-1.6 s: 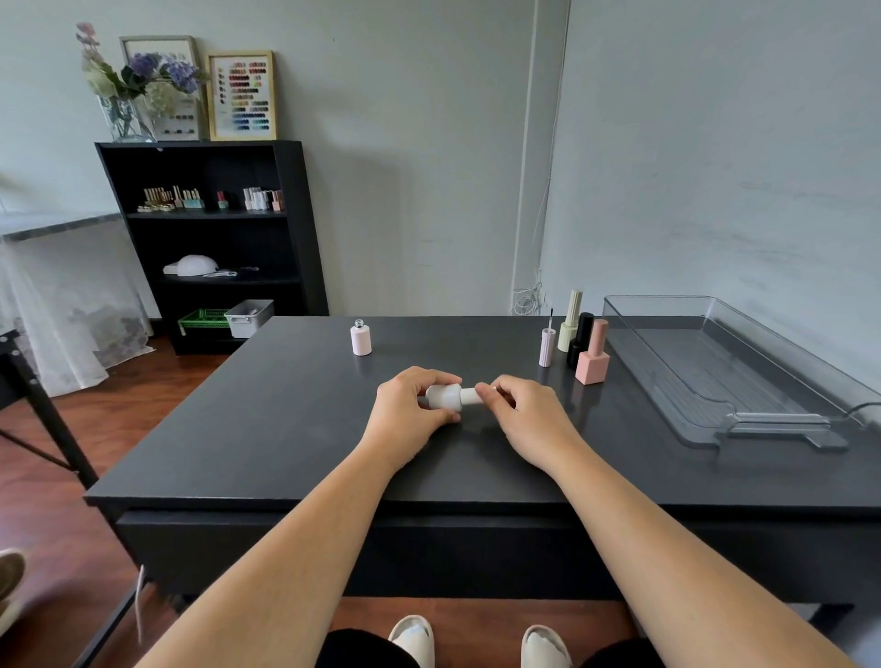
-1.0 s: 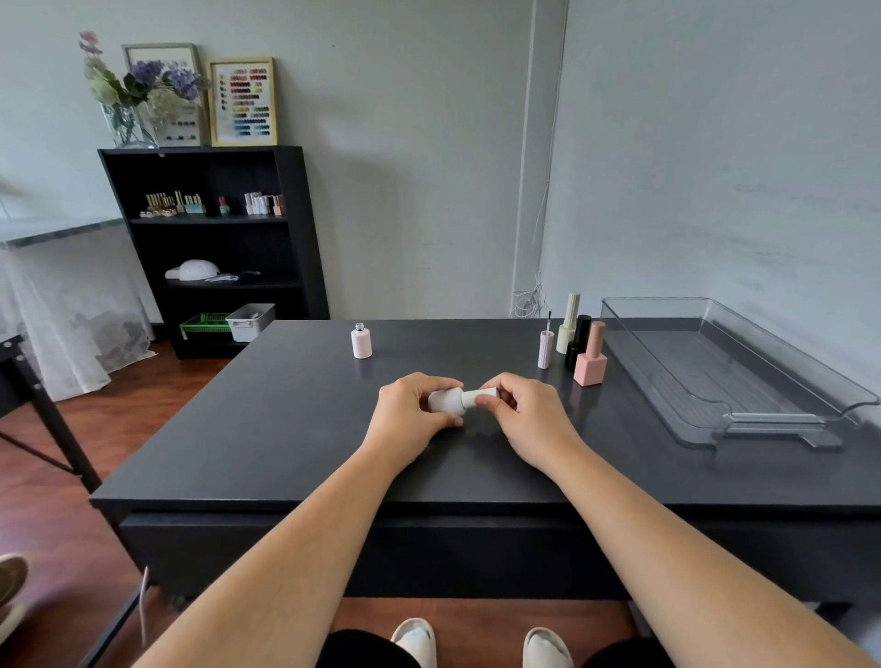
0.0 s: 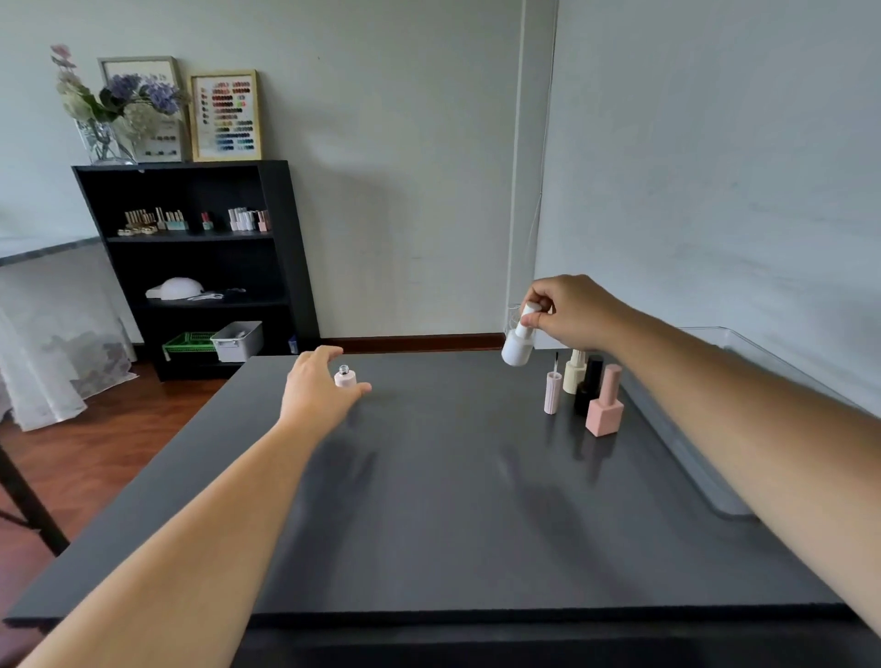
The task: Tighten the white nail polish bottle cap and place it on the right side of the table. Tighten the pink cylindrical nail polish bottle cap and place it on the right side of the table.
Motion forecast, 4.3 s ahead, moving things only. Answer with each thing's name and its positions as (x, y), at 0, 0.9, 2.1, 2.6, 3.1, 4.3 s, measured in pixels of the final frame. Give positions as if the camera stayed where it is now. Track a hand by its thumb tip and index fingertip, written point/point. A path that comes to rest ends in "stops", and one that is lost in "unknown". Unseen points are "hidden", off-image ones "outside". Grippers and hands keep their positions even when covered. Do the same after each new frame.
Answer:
white nail polish bottle: (519, 343) (537, 373) stops
pale pink cylindrical nail polish bottle: (346, 379) (375, 381) (435, 417) (436, 415) (436, 441) (440, 460)
pale pink brush cap: (552, 391) (552, 391) (553, 388) (525, 397) (507, 440) (491, 450)
left hand: (366, 382)/(340, 349) (386, 388)/(376, 372) (451, 427)/(440, 410) (448, 420)/(442, 400) (452, 449)/(436, 435) (456, 475)/(458, 449)
right hand: (523, 319)/(528, 316) (532, 351)/(538, 348) (544, 392)/(552, 394) (523, 393)/(521, 404) (503, 431)/(496, 445) (503, 455)/(483, 442)

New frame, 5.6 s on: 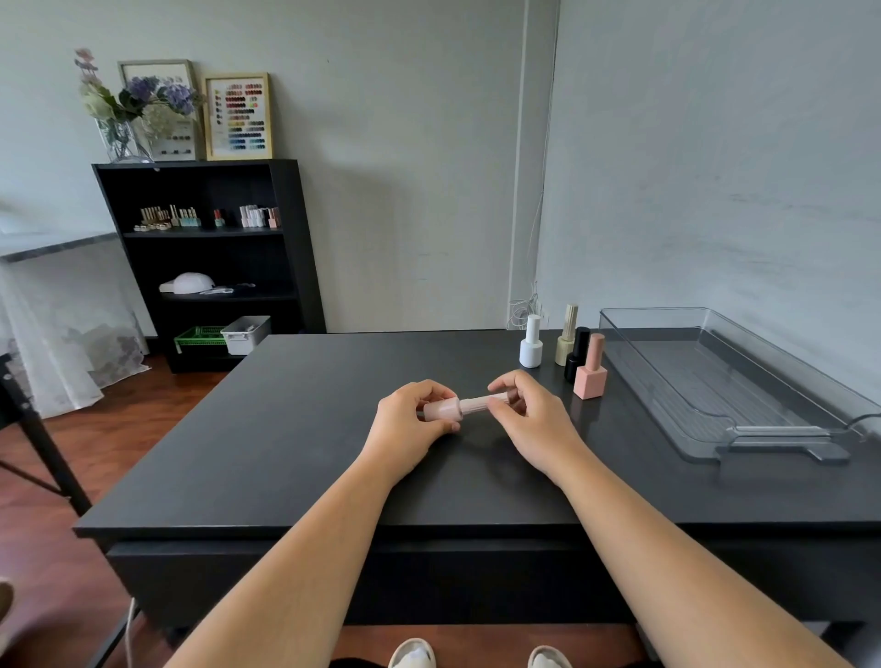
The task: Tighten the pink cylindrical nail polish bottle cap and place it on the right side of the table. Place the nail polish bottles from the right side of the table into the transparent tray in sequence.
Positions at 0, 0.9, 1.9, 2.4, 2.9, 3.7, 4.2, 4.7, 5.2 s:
pale pink cylindrical nail polish bottle: (443, 410) (446, 410) (573, 342) (708, 332) (723, 338) (704, 331) stops
pale pink brush cap: (482, 402) (482, 404) (594, 306) (734, 300) (745, 309) (715, 306) (713, 298) stops
square coral nail polish bottle: (591, 376) (591, 376) (591, 376) (595, 378) (627, 325) (687, 322) stops
left hand: (457, 427)/(458, 402) (459, 428)/(461, 403) (525, 366)/(518, 339) (614, 347)/(600, 333) (633, 295)/(635, 290) (678, 300)/(685, 293) (679, 291)/(678, 272) (572, 282)/(564, 273) (542, 318)/(540, 314)
right hand: (490, 395)/(489, 398) (490, 395)/(488, 406) (589, 281)/(595, 296) (727, 277)/(726, 289) (738, 287)/(737, 299) (709, 293)/(703, 299) (715, 286)/(715, 270) (608, 280)/(605, 276) (568, 311)/(568, 310)

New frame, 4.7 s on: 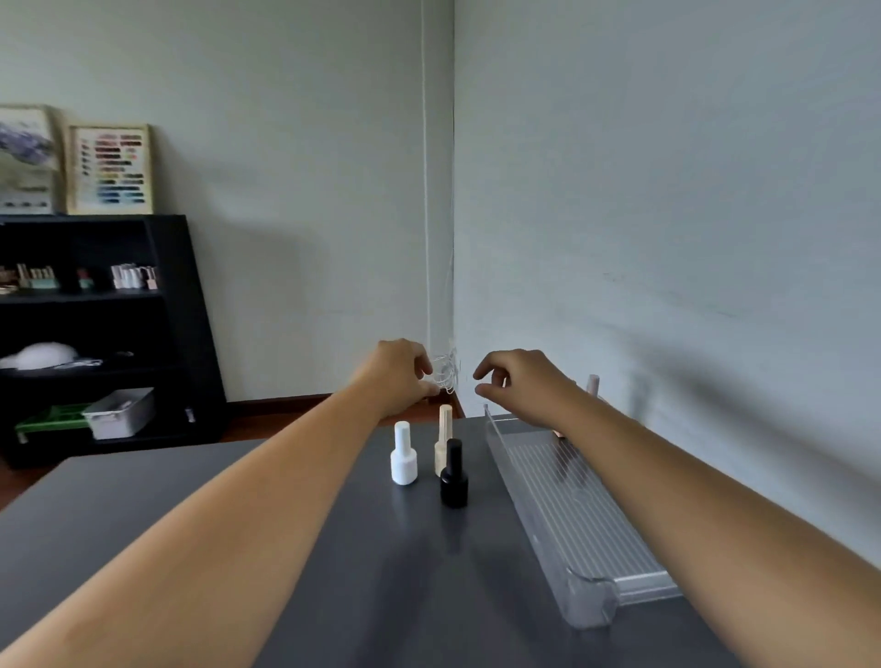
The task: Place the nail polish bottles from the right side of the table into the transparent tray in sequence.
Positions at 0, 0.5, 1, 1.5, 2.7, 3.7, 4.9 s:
white nail polish bottle: (403, 460) (402, 463) (436, 398) (526, 407) (529, 424) stops
beige nail polish bottle: (443, 449) (443, 453) (478, 396) (547, 409) (551, 421) stops
black nail polish bottle: (454, 482) (454, 482) (454, 482) (454, 482) (454, 482) (494, 396) (505, 427)
left hand: (438, 387)/(430, 375) (408, 430)/(407, 424) (442, 366)/(439, 361) (532, 376)/(528, 371) (501, 408)/(489, 397) (495, 377)/(495, 371) (516, 412)/(505, 403)
right hand: (476, 385)/(474, 378) (439, 418)/(441, 415) (482, 356)/(481, 356) (548, 375)/(546, 375) (551, 409)/(547, 398) (548, 491)/(551, 464) (547, 491)/(552, 464)

